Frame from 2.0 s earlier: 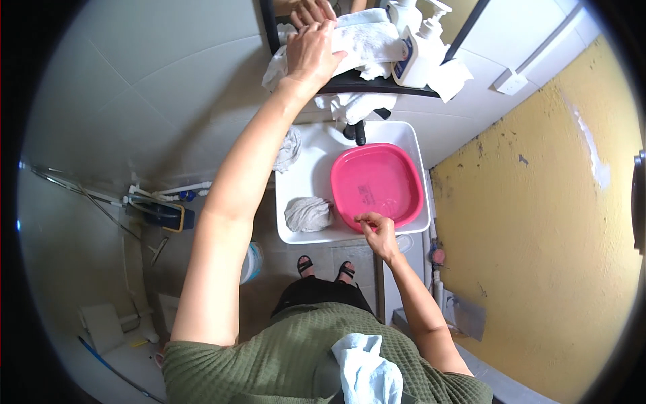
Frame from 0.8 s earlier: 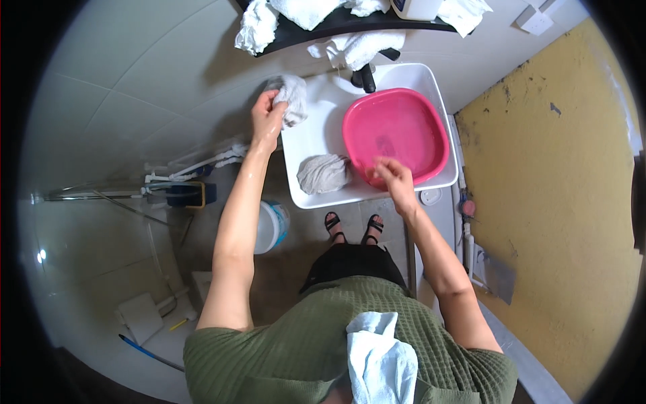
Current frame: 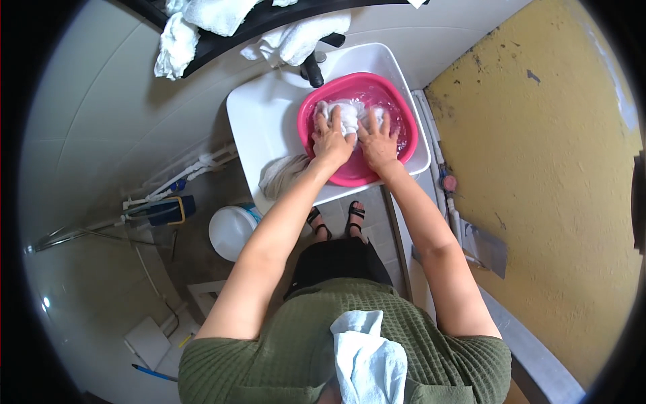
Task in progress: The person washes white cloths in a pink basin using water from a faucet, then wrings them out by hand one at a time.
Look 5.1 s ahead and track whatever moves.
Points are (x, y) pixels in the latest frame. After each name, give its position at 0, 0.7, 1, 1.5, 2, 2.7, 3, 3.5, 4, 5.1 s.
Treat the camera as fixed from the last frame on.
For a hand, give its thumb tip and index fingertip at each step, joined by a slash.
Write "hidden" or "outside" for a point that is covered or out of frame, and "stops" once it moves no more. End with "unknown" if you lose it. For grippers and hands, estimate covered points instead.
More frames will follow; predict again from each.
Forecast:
white cloth: (348, 117) (334, 116) (352, 115) (346, 115) (344, 116) (352, 128) (344, 122) (343, 116) (356, 116) (337, 121)
left hand: (353, 137)/(335, 106) (324, 101)/(341, 101) (346, 101)/(352, 101) (345, 132)/(322, 104) (328, 87)/(353, 98) (328, 99)/(331, 98) (348, 139)/(328, 110) (321, 90)/(356, 97) (339, 93)/(349, 96) (314, 92)/(345, 98)
right hand: (363, 140)/(358, 119) (322, 137)/(329, 115) (356, 100)/(366, 103) (366, 138)/(355, 111) (334, 133)/(337, 101) (376, 94)/(381, 108) (368, 140)/(353, 119) (341, 136)/(342, 104) (355, 84)/(369, 97) (336, 152)/(336, 109)

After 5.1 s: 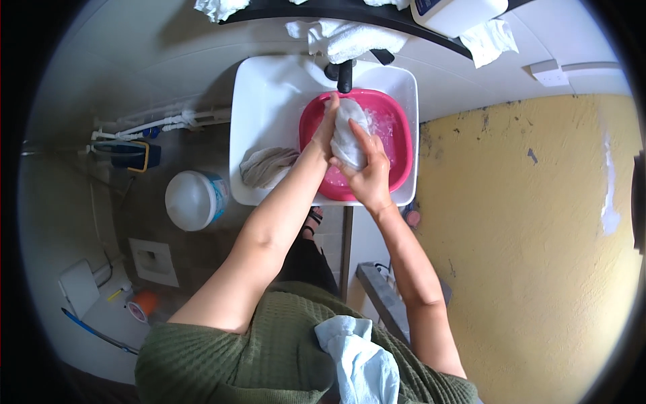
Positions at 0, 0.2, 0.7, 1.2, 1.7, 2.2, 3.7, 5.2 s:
white cloth: (349, 133) (360, 128) (362, 136) (352, 131) (404, 105) (385, 123) (392, 130) (389, 142)
left hand: (332, 93)/(358, 111) (351, 98)/(365, 105) (360, 101)/(358, 102) (330, 132)/(338, 111) (381, 141)/(378, 107) (361, 108)/(389, 115) (407, 139)/(398, 139) (392, 161)/(379, 138)
right hand: (335, 161)/(354, 121) (339, 147)/(356, 128) (382, 124)/(379, 125) (370, 144)/(366, 129) (424, 105)/(429, 76) (392, 112)/(418, 86) (383, 111)/(388, 106) (401, 114)/(393, 115)

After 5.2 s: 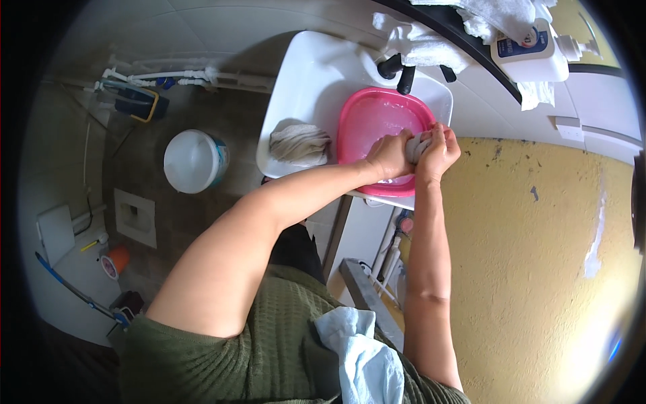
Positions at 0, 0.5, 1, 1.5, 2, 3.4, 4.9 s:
white cloth: (418, 147) (340, 109) (306, 41) (309, 41) (311, 58) stops
greyish-white cloth: (300, 143) (300, 143) (300, 143) (293, 144) (378, 149) (414, 147) (396, 152)
left hand: (418, 165)/(410, 142) (324, 118)/(338, 92) (293, 46)/(304, 38) (282, 48)/(294, 35) (375, 143)/(373, 121) (413, 114)/(415, 123) (407, 121)/(406, 129)
right hand: (438, 125)/(431, 124) (354, 104)/(358, 98) (318, 69)/(307, 55) (296, 164)/(288, 134) (409, 148)/(403, 139) (428, 131)/(416, 135) (409, 123)/(400, 133)

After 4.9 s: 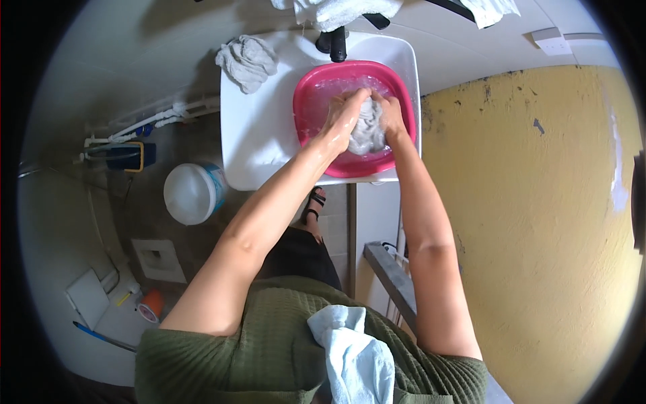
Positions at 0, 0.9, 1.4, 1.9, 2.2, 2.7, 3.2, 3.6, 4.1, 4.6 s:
greyish-white cloth: (366, 125) (345, 102) (358, 117) (354, 121) (343, 114) (355, 123) (363, 114) (344, 112) (381, 98) (355, 118)
left hand: (363, 88)/(367, 97) (328, 66)/(355, 78) (365, 86)/(366, 90) (337, 130)/(339, 116) (342, 127)/(316, 100) (346, 84)/(373, 99) (372, 93)/(371, 90) (343, 116)/(337, 91) (360, 136)/(353, 115) (342, 94)/(361, 100)
right hand: (373, 90)/(369, 103) (325, 130)/(336, 102) (373, 89)/(374, 103) (375, 127)/(387, 111) (354, 134)/(358, 106) (331, 148)/(356, 113) (376, 93)/(372, 93) (360, 129)/(356, 112) (422, 85)/(414, 74) (364, 156)/(357, 133)

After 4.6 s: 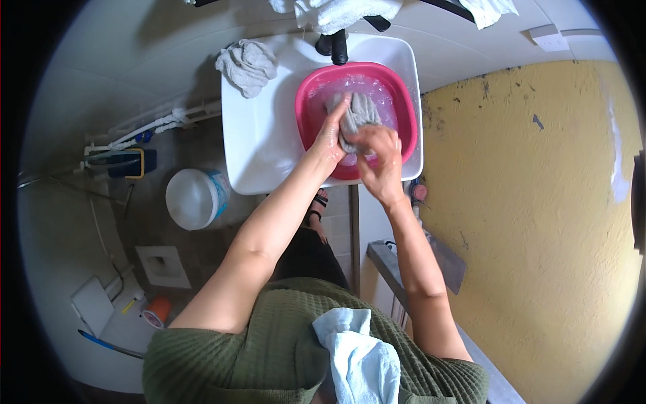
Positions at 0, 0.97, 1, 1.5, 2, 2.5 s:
greyish-white cloth: (357, 119) (358, 138) (360, 138) (379, 112) (379, 134) (372, 107)
left hand: (343, 96)/(362, 101) (378, 113)/(372, 102) (376, 110)/(370, 98) (387, 101)/(373, 92) (355, 101)/(397, 126) (371, 134)/(365, 123)
right hand: (368, 157)/(360, 135) (348, 94)/(353, 88) (346, 94)/(353, 88) (415, 143)/(402, 114) (404, 105)/(398, 87) (373, 73)/(370, 86)

